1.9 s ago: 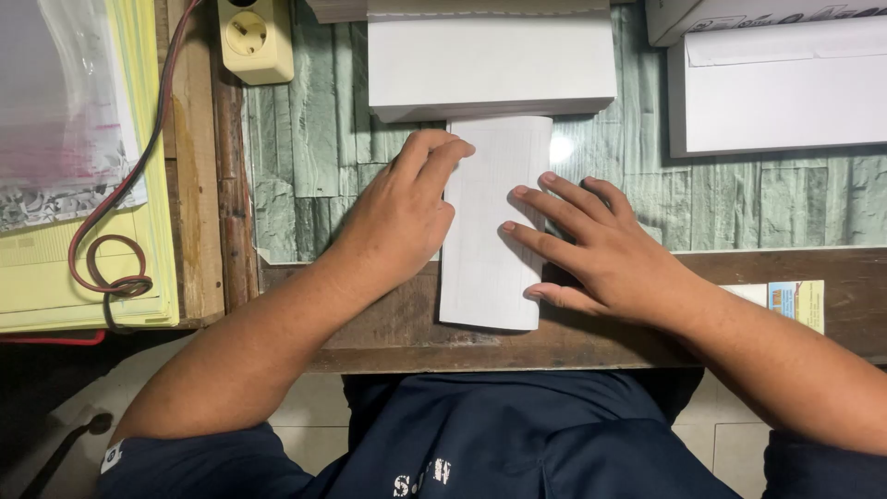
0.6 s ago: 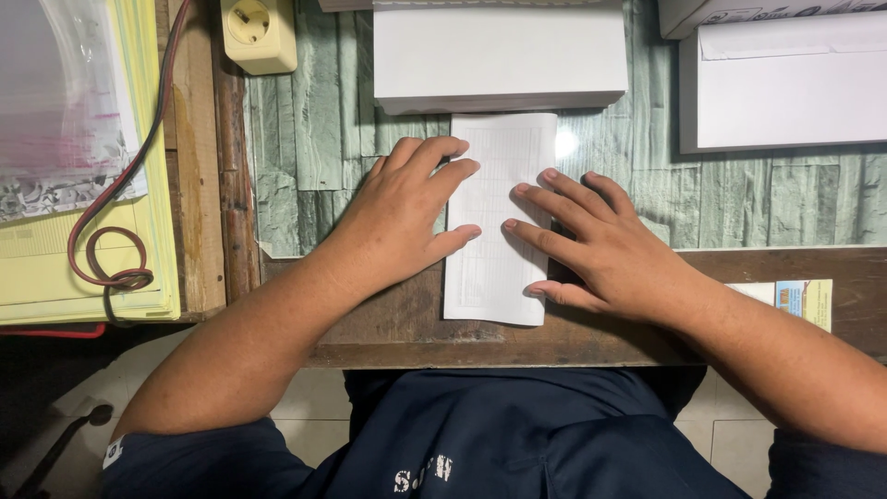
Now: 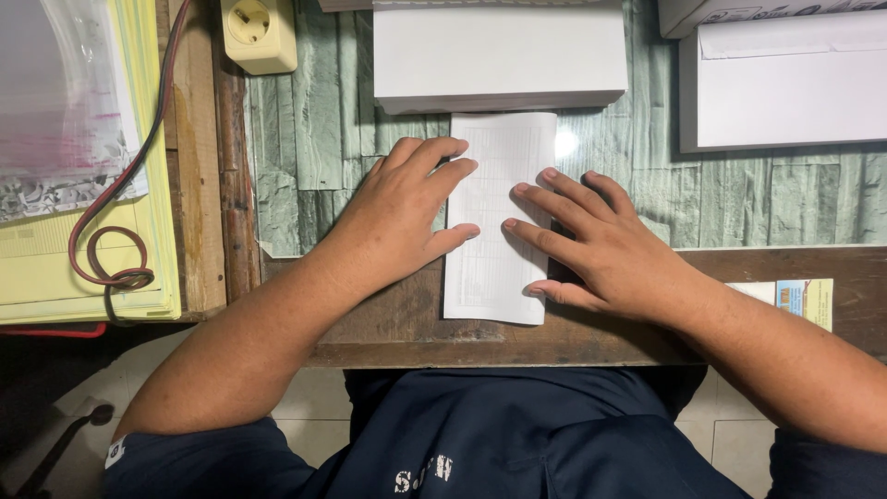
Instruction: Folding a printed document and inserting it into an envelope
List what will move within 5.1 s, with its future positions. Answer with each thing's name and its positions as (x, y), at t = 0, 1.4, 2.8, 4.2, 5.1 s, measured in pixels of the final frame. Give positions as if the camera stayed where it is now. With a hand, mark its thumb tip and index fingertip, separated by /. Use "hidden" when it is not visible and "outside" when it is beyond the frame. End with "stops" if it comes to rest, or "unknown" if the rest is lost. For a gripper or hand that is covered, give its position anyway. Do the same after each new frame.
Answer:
white printed form sheet: (499, 218) (500, 219) (496, 258) (511, 226) (515, 230)
white envelope with blue-patterned flap strip: (797, 83) (797, 83) (797, 83) (814, 76) (760, 76)
left hand: (473, 232)/(472, 163) (471, 234)/(470, 164) (477, 194)/(468, 152) (483, 203)/(476, 141) (494, 215)/(495, 169)
right hand: (529, 291)/(510, 224) (589, 358)/(534, 304) (569, 221)/(596, 104) (779, 138)/(779, 123) (848, 135)/(837, 116)

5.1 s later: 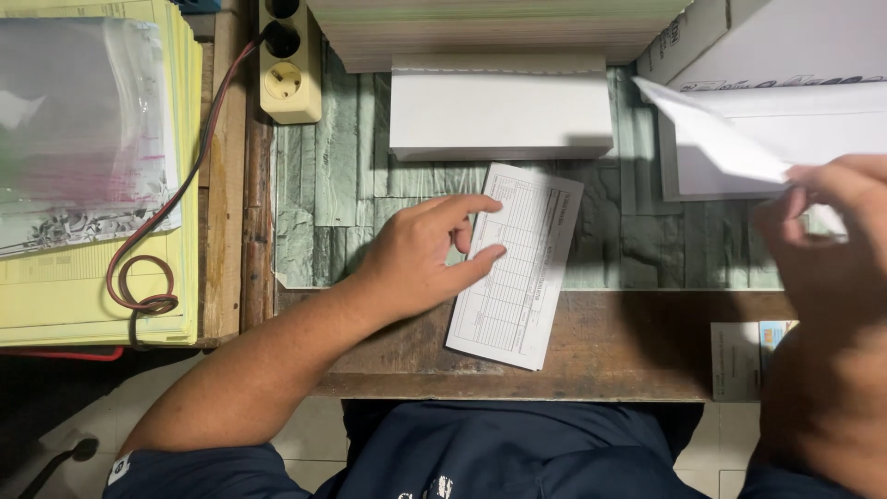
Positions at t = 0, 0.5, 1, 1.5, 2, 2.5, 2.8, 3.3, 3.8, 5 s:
white printed form sheet: (516, 266) (500, 329) (500, 329) (500, 329) (500, 329) (500, 329) (500, 329) (506, 276) (519, 292) (561, 284)
white envelope with blue-patterned flap strip: (728, 139) (515, 205) (505, 197) (504, 184) (492, 168) (503, 158) (498, 157) (438, 135) (451, 142) (439, 127)
left hand: (496, 253)/(497, 211) (503, 287)/(523, 246) (482, 209)/(480, 182) (472, 184)/(469, 166) (451, 187)/(368, 104) (518, 246)/(398, 109) (463, 239)/(385, 103) (412, 185)/(332, 60) (421, 193)/(355, 69) (431, 175)/(345, 64)
right hand: (805, 190)/(795, 174) (519, 285)/(508, 271) (579, 205)/(554, 123) (560, 184)/(530, 153) (536, 188)/(546, 186) (513, 238)/(512, 215) (527, 207)/(526, 191) (557, 275)/(480, 223) (550, 319)/(525, 217) (609, 321)/(570, 215)

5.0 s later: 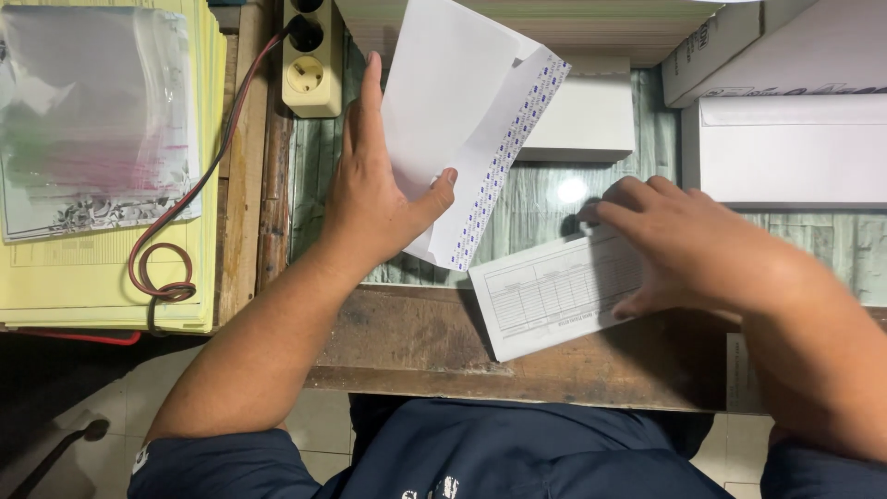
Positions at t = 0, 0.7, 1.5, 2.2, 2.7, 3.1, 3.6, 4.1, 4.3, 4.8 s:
white printed form sheet: (575, 288) (568, 292) (601, 294) (604, 179) (550, 207) (542, 148) (566, 140) (625, 125) (630, 144) (619, 159)
white envelope with blue-patterned flap strip: (460, 128) (465, 134) (461, 130) (453, 120) (457, 115) (442, 98) (454, 116) (470, 128) stops
left hand: (449, 174)/(369, 61) (453, 180)/(379, 64) (451, 174)/(375, 62) (451, 171)/(379, 73) (451, 170)/(380, 74) (451, 160)/(364, 71) (477, 182)/(378, 81) (488, 196)/(400, 90) stops
right hand: (622, 328)/(586, 219) (612, 314)/(600, 231) (678, 262)/(639, 232) (684, 112)/(699, 87) (638, 237)/(628, 80) (751, 146)/(654, 78) (622, 166)/(632, 130) (644, 145)/(666, 104) (600, 180)/(631, 121) (598, 206)/(606, 170)

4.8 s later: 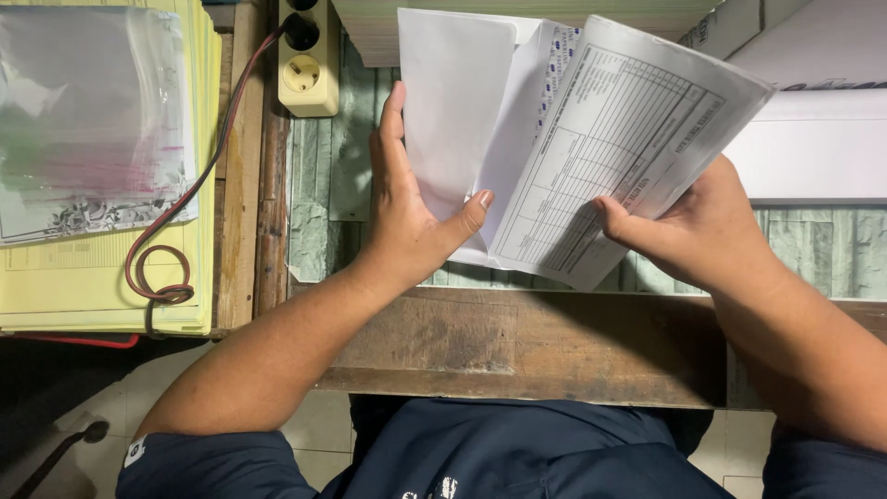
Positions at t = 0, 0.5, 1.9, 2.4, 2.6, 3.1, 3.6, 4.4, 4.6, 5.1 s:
white printed form sheet: (619, 157) (595, 174) (596, 190) (596, 195) (596, 220) (581, 171) (586, 177) (603, 162) (607, 156) (708, 134)
white envelope with blue-patterned flap strip: (467, 132) (476, 138) (520, 173) (522, 178) (532, 192) (519, 175) (527, 180) (544, 170) (543, 167) (508, 152)
left hand: (486, 197)/(395, 89) (498, 205)/(409, 96) (467, 187)/(452, 119) (465, 198)/(454, 146) (481, 206)/(476, 146) (475, 199)/(450, 133) (485, 205)/(472, 137) (480, 190)/(468, 150) (481, 188)/(471, 152) (439, 160)/(431, 141)
right hand: (598, 204)/(606, 167) (590, 213)/(592, 184) (591, 194)/(578, 188) (612, 173)/(579, 171) (597, 195)/(561, 190) (570, 206)/(569, 219) (563, 203)/(542, 191) (594, 188)/(606, 208) (599, 184)/(607, 206) (787, 97)/(778, 76)

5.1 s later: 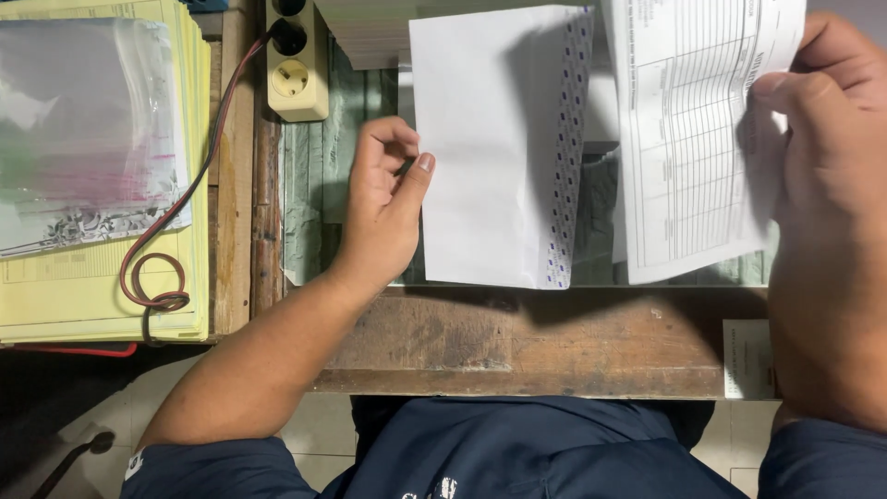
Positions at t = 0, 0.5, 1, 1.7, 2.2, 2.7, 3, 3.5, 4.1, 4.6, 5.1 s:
white printed form sheet: (693, 125) (506, 192) (467, 151) (323, 79) (340, 87) (472, 170) (509, 227) (522, 226) (518, 245) (522, 267) (519, 264)
white envelope with blue-patterned flap strip: (496, 150) (578, 246) (579, 160) (586, 154) (598, 154) (747, 182) (815, 194) (834, 138) stops
left hand: (427, 160)/(418, 141) (484, 201)/(451, 244) (442, 176)/(475, 192) (309, 140)/(318, 122) (322, 138)/(330, 122) (435, 179)/(442, 194) (482, 203)/(491, 188) (534, 312)/(509, 234) (515, 284)/(516, 205) (533, 299)/(535, 209) (515, 320)/(537, 252)
right hand: (769, 86)/(759, 65) (582, 180)/(570, 175) (612, 147)/(611, 118) (677, 123)/(658, 143) (633, 161)/(651, 130) unknown

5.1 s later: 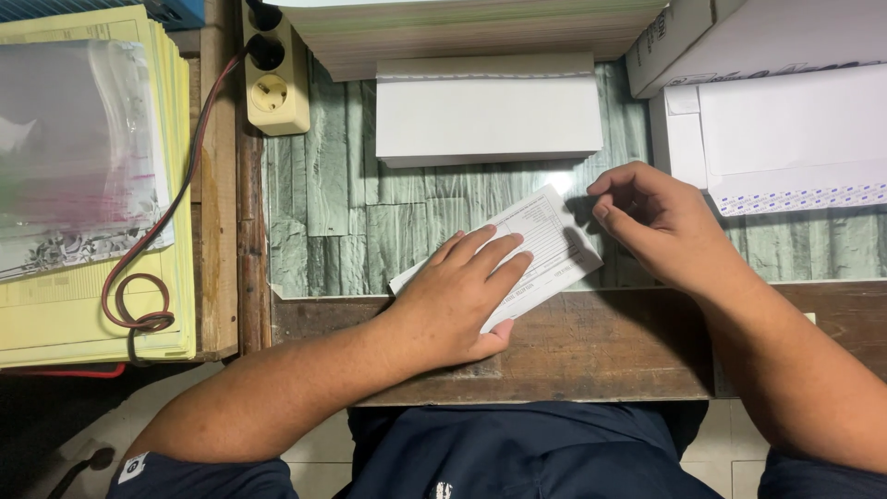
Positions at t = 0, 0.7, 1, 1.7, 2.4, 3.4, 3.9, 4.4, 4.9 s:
white printed form sheet: (506, 270) (536, 254) (502, 227) (534, 259) (524, 270) (551, 294) (568, 222) (513, 284) (479, 283)
left hand: (504, 326)/(523, 258) (406, 211)/(417, 207) (354, 176)/(363, 173) (323, 205)/(301, 180) (374, 214)/(364, 153) (433, 222)/(453, 200) (441, 221)/(451, 204) (501, 332)/(490, 242) (468, 335)/(518, 254)
right hand: (600, 206)/(591, 199) (690, 280)/(589, 202) (642, 302)/(609, 237) (820, 286)/(815, 256) (702, 274)/(739, 225) (618, 280)/(581, 197) (648, 197)/(646, 206) (601, 334)/(599, 322) (617, 326)/(619, 245)

